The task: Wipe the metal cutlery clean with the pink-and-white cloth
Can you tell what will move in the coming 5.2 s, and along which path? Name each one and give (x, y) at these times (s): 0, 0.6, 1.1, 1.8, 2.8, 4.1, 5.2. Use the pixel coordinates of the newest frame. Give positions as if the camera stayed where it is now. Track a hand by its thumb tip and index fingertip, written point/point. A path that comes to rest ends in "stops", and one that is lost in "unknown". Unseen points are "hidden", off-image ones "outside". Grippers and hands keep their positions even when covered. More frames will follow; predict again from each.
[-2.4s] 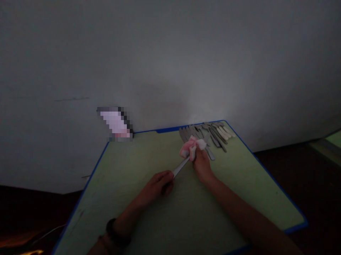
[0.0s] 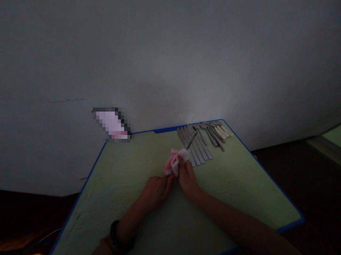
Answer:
pink-and-white cloth: (176, 161) (188, 137) (182, 111) (178, 110) (150, 121) (166, 116) (169, 121)
metal table knife: (182, 156) (182, 153) (168, 128) (159, 128) (166, 109) (157, 131) (159, 133)
left hand: (173, 177)/(170, 187) (169, 169)/(165, 185) (153, 141)/(154, 154) (139, 138)/(138, 149) (152, 143)/(153, 152) (145, 146)/(144, 156) (148, 145)/(150, 147)
right hand: (182, 156)/(177, 161) (194, 131)/(185, 138) (190, 105)/(186, 102) (187, 106)/(178, 110) (153, 117)/(152, 124) (176, 109)/(169, 121) (180, 112)/(167, 119)

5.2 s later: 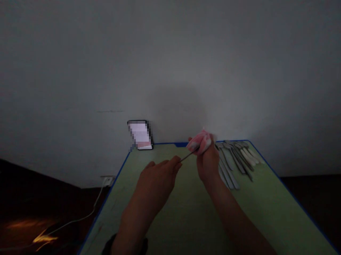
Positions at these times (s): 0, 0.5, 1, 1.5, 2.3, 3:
pink-and-white cloth: (201, 142) (194, 147) (185, 149) (187, 148) (191, 146) (199, 141)
metal table knife: (189, 154) (193, 154) (192, 148) (191, 149) (200, 143) (198, 149)
left hand: (179, 167)/(179, 167) (183, 169)/(180, 169) (184, 167)/(180, 165) (182, 168)/(180, 176) (185, 159)/(180, 170) (188, 165)/(181, 175)
right hand: (213, 135)/(198, 140) (207, 140)/(196, 141) (193, 145)/(181, 152) unknown

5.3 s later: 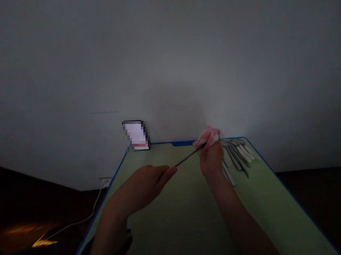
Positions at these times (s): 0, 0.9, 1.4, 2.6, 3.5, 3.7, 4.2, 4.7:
pink-and-white cloth: (208, 137) (191, 141) (197, 135) hidden (176, 147) (171, 151) (178, 163) (178, 172)
metal table knife: (192, 154) (188, 151) (183, 151) (173, 152) (181, 148) (181, 144) (172, 142) (159, 160)
left hand: (176, 170)/(169, 184) (176, 168)/(167, 185) (171, 161)/(170, 172) (164, 163)/(156, 175) (170, 175)/(167, 189) (171, 171)/(167, 181) (147, 144)/(149, 138) (118, 140)/(129, 152)
right hand: (219, 130)/(204, 140) (201, 135)/(188, 144) (209, 132)/(196, 139) unknown

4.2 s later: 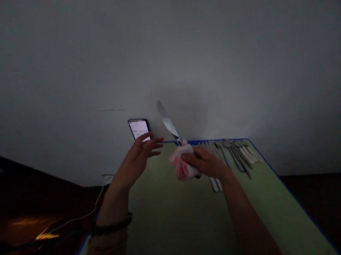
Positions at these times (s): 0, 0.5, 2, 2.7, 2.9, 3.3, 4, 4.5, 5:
pink-and-white cloth: (183, 161) (183, 170) (186, 175) (186, 172) (187, 163) (186, 141) (192, 138) (198, 136) (181, 143)
metal table knife: (178, 140) (165, 158) (160, 159) (188, 167) (193, 164) (189, 141) (193, 146) (191, 150) (184, 145)
left hand: (154, 142)/(155, 136) (126, 137)/(137, 149) (123, 142)/(134, 159) (170, 146)/(170, 148) (166, 144)/(168, 143) (187, 166)/(190, 171) (188, 162)/(187, 172) (186, 164)/(184, 177) (180, 161)/(181, 170)
right hand: (183, 156)/(184, 163) (181, 170)/(183, 173) (183, 176)/(188, 178) (184, 170)/(190, 173) (186, 160)/(188, 163) (194, 135)/(188, 142) (205, 134)/(195, 146) (209, 129)/(199, 141) (190, 138)/(186, 151)

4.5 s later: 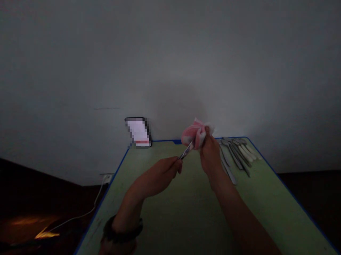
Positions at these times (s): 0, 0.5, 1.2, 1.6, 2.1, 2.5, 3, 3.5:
pink-and-white cloth: (196, 134) (178, 141) (181, 139) (194, 137) (206, 134) (182, 142) (195, 137) (195, 137)
metal table knife: (189, 149) (181, 143) (184, 142) (188, 147) (188, 150) (183, 147) (186, 149) (182, 150)
left hand: (183, 163)/(182, 176) (178, 160)/(178, 169) (177, 156)/(180, 157) (179, 160)/(179, 166) (177, 162)/(177, 168) (177, 160)/(179, 160) (176, 163)/(175, 170) (171, 163)/(172, 170)
right hand: (207, 127)/(197, 140) (188, 136)/(183, 150) (187, 137)/(181, 144) (205, 131)/(192, 138) (217, 130)/(203, 133) (193, 137)/(180, 141) (207, 130)/(190, 140) (206, 132)/(191, 142)

